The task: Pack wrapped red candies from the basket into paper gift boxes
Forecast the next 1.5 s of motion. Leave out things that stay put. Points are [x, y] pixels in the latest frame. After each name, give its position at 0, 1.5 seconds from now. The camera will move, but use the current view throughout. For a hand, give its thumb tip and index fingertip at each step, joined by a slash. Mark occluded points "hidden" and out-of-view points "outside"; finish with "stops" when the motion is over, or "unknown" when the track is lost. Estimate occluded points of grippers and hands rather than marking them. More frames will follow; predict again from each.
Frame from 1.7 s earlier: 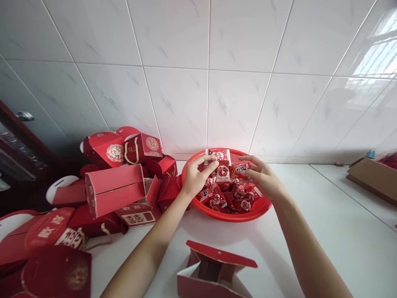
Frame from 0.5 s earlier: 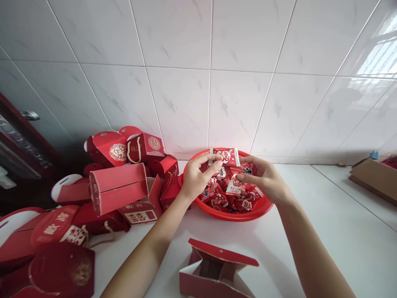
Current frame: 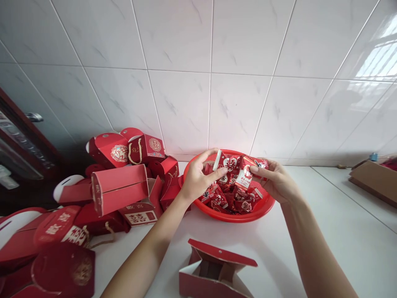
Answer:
left hand: [230, 169]/[221, 151] [202, 181]/[204, 179]
right hand: [248, 167]/[250, 165] [254, 175]/[266, 170]

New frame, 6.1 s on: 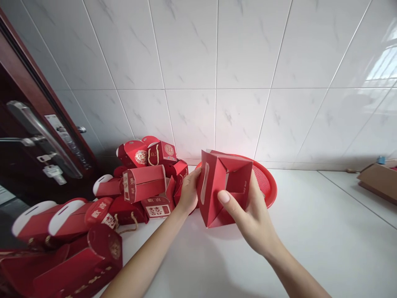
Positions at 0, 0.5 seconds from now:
red paper gift box with window: [225, 189] [222, 172]
left hand: [204, 167]/[214, 181] [188, 163]/[192, 166]
right hand: [219, 189]/[226, 160] [224, 181]/[254, 148]

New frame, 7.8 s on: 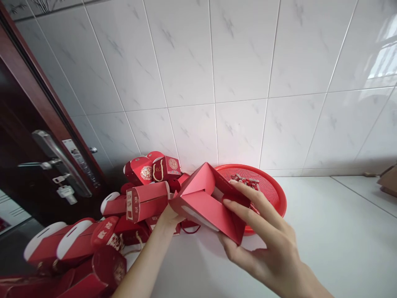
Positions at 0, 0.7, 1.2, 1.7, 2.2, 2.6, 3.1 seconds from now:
red paper gift box with window: [210, 203] [207, 200] [228, 206] [235, 208] [226, 211] [225, 206] [230, 203]
left hand: [192, 182]/[194, 187] [208, 182]/[205, 174] [218, 190]/[222, 190] [229, 212]/[239, 177] [222, 217]/[237, 187] [220, 213]/[232, 187] [225, 211]/[236, 185]
right hand: [228, 227]/[226, 204] [217, 218]/[214, 203] [236, 205]/[226, 203] [243, 212]/[234, 206] [237, 211]/[221, 198] [239, 212]/[226, 207] [243, 210]/[230, 199]

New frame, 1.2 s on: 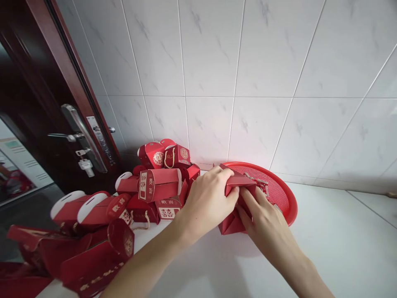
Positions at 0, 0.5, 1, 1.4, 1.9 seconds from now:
red paper gift box with window: [239, 201] [247, 205] [238, 206] [235, 200] [241, 198]
left hand: [230, 184]/[234, 185] [239, 207]/[256, 174] [231, 211]/[252, 184] [230, 207]/[246, 184] [234, 206]/[250, 182]
right hand: [246, 201]/[236, 199] [253, 209]/[245, 202] [248, 208]/[233, 192] [249, 209]/[236, 202] [253, 208]/[241, 195]

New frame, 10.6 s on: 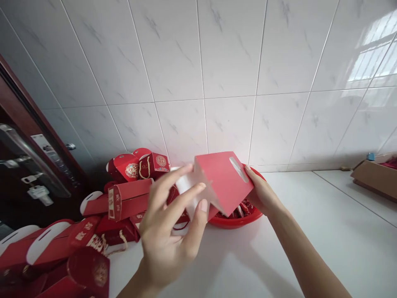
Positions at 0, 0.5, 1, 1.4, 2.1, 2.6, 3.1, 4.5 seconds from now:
red paper gift box with window: [218, 184] [205, 199] [209, 248] [211, 259] [229, 264] [229, 270] stops
left hand: [199, 201]/[208, 184] [175, 207]/[199, 186] [205, 234]/[231, 237] [192, 239]/[219, 235] [212, 250]/[229, 252] [218, 258]/[233, 257] [223, 189]/[223, 180] [220, 182]/[219, 180]
right hand: [243, 163]/[231, 172] [238, 177]/[235, 161] [213, 245]/[212, 227] [231, 237]/[223, 237] [232, 201]/[238, 203] [241, 190]/[242, 190] [237, 180]/[243, 182] [228, 181]/[228, 182]

